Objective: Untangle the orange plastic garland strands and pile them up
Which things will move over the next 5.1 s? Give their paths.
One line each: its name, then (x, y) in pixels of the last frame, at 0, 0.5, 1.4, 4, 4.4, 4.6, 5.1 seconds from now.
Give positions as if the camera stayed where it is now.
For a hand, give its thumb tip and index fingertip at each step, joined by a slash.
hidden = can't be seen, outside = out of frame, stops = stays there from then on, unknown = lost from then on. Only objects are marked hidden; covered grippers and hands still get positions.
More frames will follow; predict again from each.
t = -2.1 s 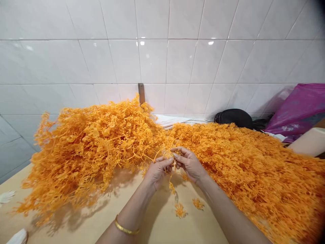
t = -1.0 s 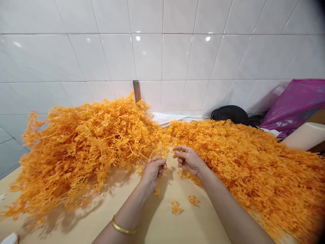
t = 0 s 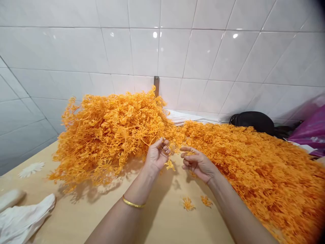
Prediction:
tangled heap of orange plastic garlands: (113, 134) (113, 134) (113, 134) (113, 134) (113, 134) (123, 137) (123, 138)
small orange plastic sprig: (169, 151) (177, 153) (192, 169) (211, 209) hidden hidden hidden
left hand: (164, 139)/(164, 140) (172, 140)/(170, 146) (205, 175)/(200, 180) (213, 205)/(213, 194) (142, 146)/(145, 147) (125, 140)/(120, 140) (126, 140)/(124, 144)
right hand: (184, 158)/(184, 150) (178, 162)/(181, 165) (233, 141)/(241, 139) unknown

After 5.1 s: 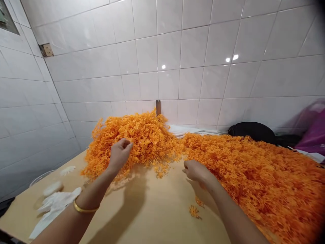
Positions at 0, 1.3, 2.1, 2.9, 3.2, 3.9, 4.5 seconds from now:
tangled heap of orange plastic garlands: (131, 143) (125, 143) (122, 144) (123, 144) (122, 142) (120, 145) (122, 146)
left hand: (132, 144)/(131, 148) (152, 143)/(157, 139) (155, 170)/(161, 168) (147, 169)/(152, 167) (140, 147)/(144, 146) (127, 157)/(130, 149) (128, 157)/(131, 151)
right hand: (185, 171)/(186, 173) (177, 153)/(173, 152) (189, 181)/(189, 177) (187, 171)/(188, 167) (192, 177)/(188, 171) (141, 143)/(140, 140) (139, 132)/(140, 135)

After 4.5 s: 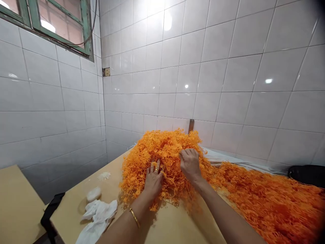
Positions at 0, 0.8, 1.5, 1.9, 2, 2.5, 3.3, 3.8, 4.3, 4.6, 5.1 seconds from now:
tangled heap of orange plastic garlands: (164, 166) (166, 164) (168, 166) (166, 166) (165, 166) (170, 170) (171, 155) (170, 163) (170, 166) (171, 164) (177, 169)
left hand: (162, 177)/(164, 171) (173, 149)/(170, 142) (170, 129)/(169, 134) (176, 182)/(177, 189) (177, 186)/(177, 187) (158, 147)/(154, 141) (147, 117)/(148, 115) (158, 173)/(163, 174) (164, 196)/(167, 197) (159, 183)/(164, 181) (187, 155)/(185, 148)
right hand: (181, 154)/(180, 157) (189, 193)/(185, 195) (168, 182)/(169, 165) (179, 195)/(177, 186) (180, 195)/(176, 184) (182, 195)/(177, 186) (175, 179)/(171, 166) (180, 188)/(173, 181) (168, 152)/(172, 142) (193, 166)/(190, 170) (200, 169)/(207, 179)

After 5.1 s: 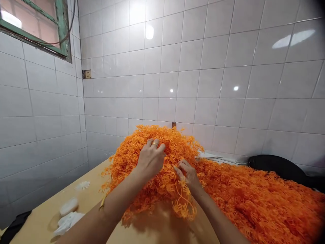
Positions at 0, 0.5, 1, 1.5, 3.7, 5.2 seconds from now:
branched orange plastic garland strand: (183, 199) (183, 202) (175, 207) (172, 205) hidden (177, 242)
left hand: (163, 155)/(163, 149) (170, 177)/(171, 159) (160, 148)/(169, 137) (154, 145)/(159, 134) (149, 161)/(146, 158) (162, 175)/(168, 163)
right hand: (176, 167)/(181, 175) (172, 150)/(181, 143) (186, 165)/(182, 163) (198, 169)/(195, 172) unknown

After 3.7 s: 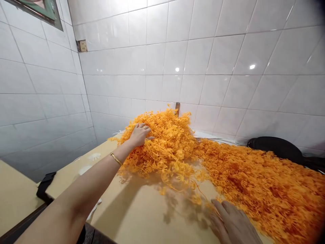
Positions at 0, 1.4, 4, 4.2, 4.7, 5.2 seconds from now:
tangled heap of orange plastic garlands: (157, 142) (156, 145) (150, 143) stops
branched orange plastic garland strand: hidden (176, 196) (226, 232) (196, 214) (191, 217) (189, 210)
left hand: (153, 137)/(150, 134) (165, 149)/(171, 139) unknown

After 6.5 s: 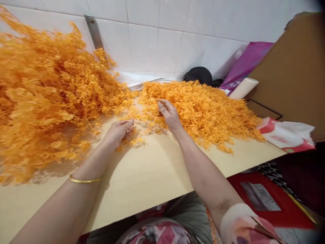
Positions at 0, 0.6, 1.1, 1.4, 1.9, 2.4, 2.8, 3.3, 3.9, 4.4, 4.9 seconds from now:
branched orange plastic garland strand: (142, 123) (135, 132) (126, 137) (126, 143) (139, 146) (144, 156) (144, 157) (143, 158) (144, 161) (146, 159) (146, 159)
left hand: (135, 120)/(133, 124) (138, 120)/(136, 128) (116, 109)/(125, 113) (124, 114)/(124, 116) (140, 120)/(141, 122) (144, 126)/(144, 128) (144, 125)/(146, 127) (144, 128)/(145, 128) (148, 131)/(144, 133) (144, 125)/(143, 128) (146, 126)/(142, 132)
right hand: (158, 105)/(155, 103) (145, 126)/(146, 123) (138, 131)/(138, 134) (133, 134)/(133, 133) (143, 117)/(143, 122) (147, 112)/(147, 118) (143, 117)/(145, 123) (144, 117)/(147, 119) (141, 119)/(144, 123) (144, 116)/(146, 121) (143, 118)/(146, 123)

